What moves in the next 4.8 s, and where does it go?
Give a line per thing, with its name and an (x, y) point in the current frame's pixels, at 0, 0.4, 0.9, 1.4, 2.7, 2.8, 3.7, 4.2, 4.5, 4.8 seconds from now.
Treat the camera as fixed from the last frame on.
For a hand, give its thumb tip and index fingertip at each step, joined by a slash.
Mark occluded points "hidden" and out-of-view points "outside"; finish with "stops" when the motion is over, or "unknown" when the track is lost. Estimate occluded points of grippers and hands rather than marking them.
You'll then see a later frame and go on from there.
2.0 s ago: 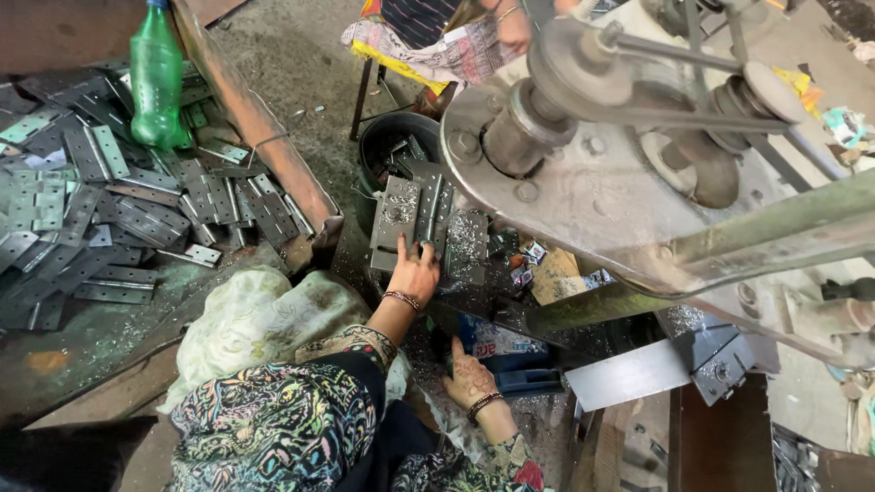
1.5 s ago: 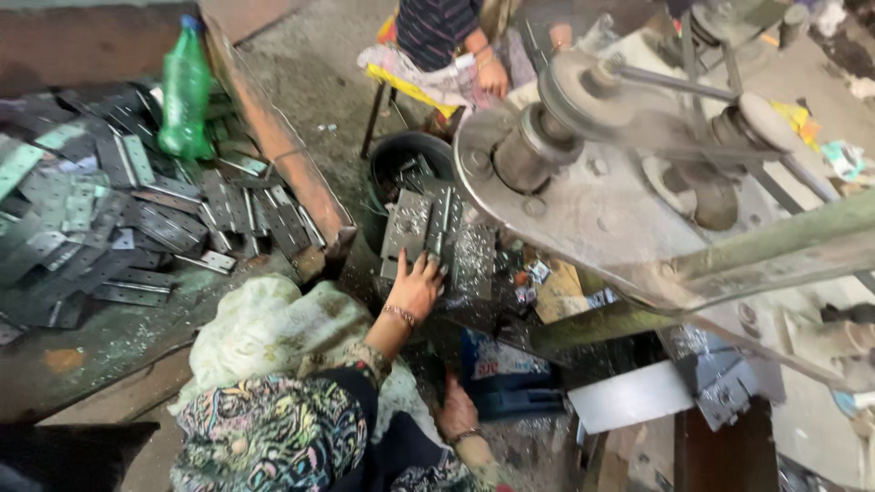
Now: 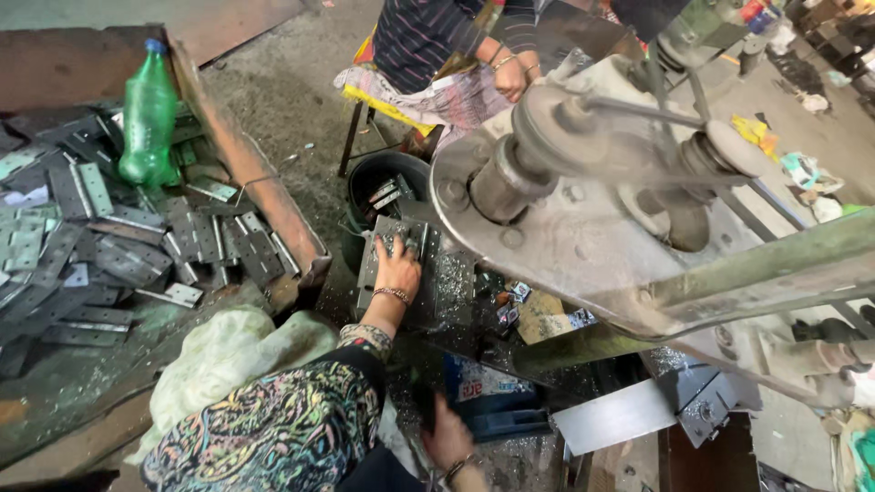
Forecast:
steel butt hinge: (416, 243) (409, 246) (411, 305) (433, 312) (410, 281) (413, 279) (416, 255) (420, 244) stops
drill press lever with black grip: (424, 405) (415, 406) (420, 392) (444, 428) (414, 418) (414, 412) (423, 413) (429, 409) (422, 406) (453, 387)
left hand: (414, 271)/(412, 263) (407, 274)/(410, 260) (393, 343)/(392, 329) (398, 309)/(393, 295) (407, 321)/(409, 310) (402, 315)/(404, 302) (413, 285)/(411, 274) (420, 269)/(417, 258) (416, 286)/(414, 275) (331, 259)/(329, 248)
right hand: (425, 432)/(443, 390) (412, 411)/(434, 373) (421, 421)/(438, 380) (444, 336)/(455, 321) (408, 433)/(430, 385) (420, 423)/(429, 381) (416, 425)/(442, 387) (422, 429)/(444, 387) (420, 422)/(438, 384) (449, 400)/(465, 363)

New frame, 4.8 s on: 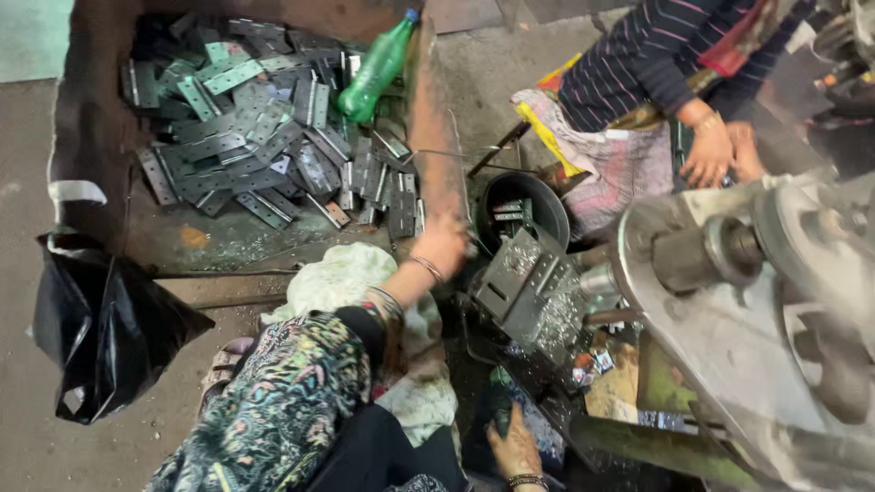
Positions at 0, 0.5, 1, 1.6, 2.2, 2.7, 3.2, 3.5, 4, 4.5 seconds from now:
steel butt hinge: (265, 208) (261, 204) (329, 210) (527, 322) (525, 317) (528, 307) (536, 305) (532, 303) (538, 294) (545, 286)
drill press lever with black grip: (502, 417) (502, 419) (503, 420) (482, 404) (484, 403) (462, 417) (458, 419) (474, 417) (473, 419) (463, 420)
left hand: (458, 247)/(459, 237) (305, 225)/(313, 216) (330, 217)/(344, 204) (506, 286)/(521, 265) (493, 341)/(506, 327) (506, 331)/(515, 316) (512, 329)/(523, 313) (503, 330)/(503, 316) (509, 315)/(508, 303) (517, 303)/(515, 293)
right hand: (491, 427)/(520, 402) (489, 422)/(514, 385) (493, 436)/(519, 400) (471, 428)/(501, 400) (471, 427)/(501, 398) (446, 433)/(481, 406) (446, 431)/(483, 406) (461, 437)/(493, 406) (459, 436)/(491, 406) (454, 438)/(487, 410)

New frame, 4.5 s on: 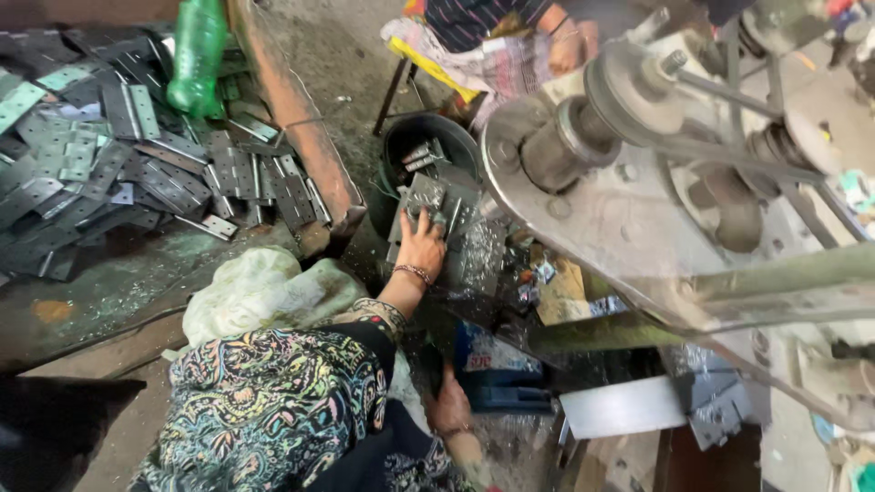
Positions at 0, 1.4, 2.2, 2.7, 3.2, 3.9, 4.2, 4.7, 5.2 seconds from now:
steel butt hinge: (450, 221) (436, 271) (444, 256) (446, 247) (445, 246) (449, 231) (452, 222) (452, 221) (455, 212)
drill press lever with black grip: (431, 370) (447, 338) (438, 359) (433, 373) (435, 372) (430, 373) (448, 356) (444, 359) (432, 374)
left hand: (440, 246)/(437, 236) (422, 293)/(430, 276) (424, 282)/(427, 261) (439, 276)/(430, 266) (442, 279)/(434, 270) (437, 260)/(435, 250) (441, 250)/(439, 241) (437, 260)/(435, 248) (445, 251)/(444, 239)
right hand: (429, 389)/(452, 353) (444, 355)/(463, 330) (435, 301)/(438, 276) (425, 391)/(452, 358) (430, 390)/(454, 356) (418, 388)/(444, 358) (442, 382)/(462, 350) (442, 384)/(460, 348) (431, 385)/(446, 346)

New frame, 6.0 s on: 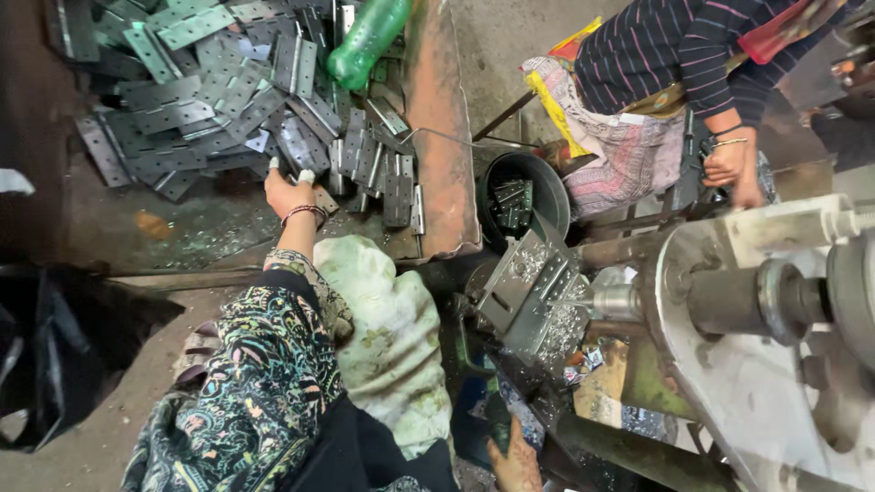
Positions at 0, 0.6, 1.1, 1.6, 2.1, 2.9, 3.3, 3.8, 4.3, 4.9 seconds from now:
steel butt hinge: (287, 167) (281, 194) (326, 210) (503, 318) (511, 300) (527, 285) (529, 282) (538, 273) (539, 269) (508, 339)
drill press lever with black grip: (498, 424) (495, 420) (481, 400) (475, 399) (477, 406) (451, 415) (468, 407) (468, 408) (458, 410) (480, 398)
left hand: (309, 167)/(272, 151) (305, 200)/(270, 182) (339, 221)/(327, 195) (490, 329)/(492, 300) (495, 327)/(490, 314) (506, 311)/(506, 297) (512, 305)/(510, 292) (521, 294)/(518, 282) (516, 291)/(521, 276) (482, 358)/(495, 342)
right hand: (488, 440)/(517, 408) (485, 437)/(512, 408) (469, 418)/(497, 393) (463, 419)/(493, 392) (463, 426)/(494, 396) (442, 420)/(479, 394) (455, 432)/(483, 403) (453, 434)/(480, 406) (442, 425)/(476, 398) (467, 409)/(497, 387)

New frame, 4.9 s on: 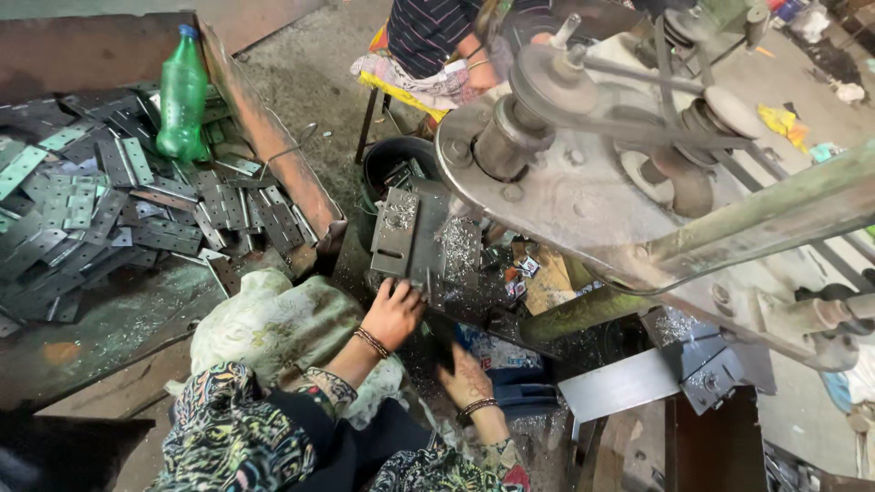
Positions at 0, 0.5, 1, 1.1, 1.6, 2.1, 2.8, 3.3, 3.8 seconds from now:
steel butt hinge: (425, 286) (450, 275) (426, 256) (428, 250) (430, 242) (431, 229) (436, 218) stops
steel butt hinge: (224, 275) (224, 275) (224, 275) (224, 275) (224, 275) (224, 275) (224, 275) (224, 275) (198, 270)
drill press lever with black grip: (442, 350) (445, 357) (441, 353) (440, 366) (442, 365) (443, 365) (432, 387) (456, 363) (452, 361)
left hand: (415, 313)/(420, 296) (415, 269)/(410, 248) (426, 289)/(419, 279) (425, 285)/(420, 277) (422, 273)/(420, 262) (424, 257)/(422, 246) (428, 244)/(426, 236) (278, 231)/(267, 221) (217, 274)/(178, 270)
right hand: (440, 366)/(456, 335) (466, 297)/(475, 282) (442, 370)/(456, 337) (440, 395)/(457, 356) (442, 391)/(457, 353) (444, 390)/(457, 354) (424, 393)/(443, 356) (452, 377)/(465, 348) (451, 378)/(461, 351)

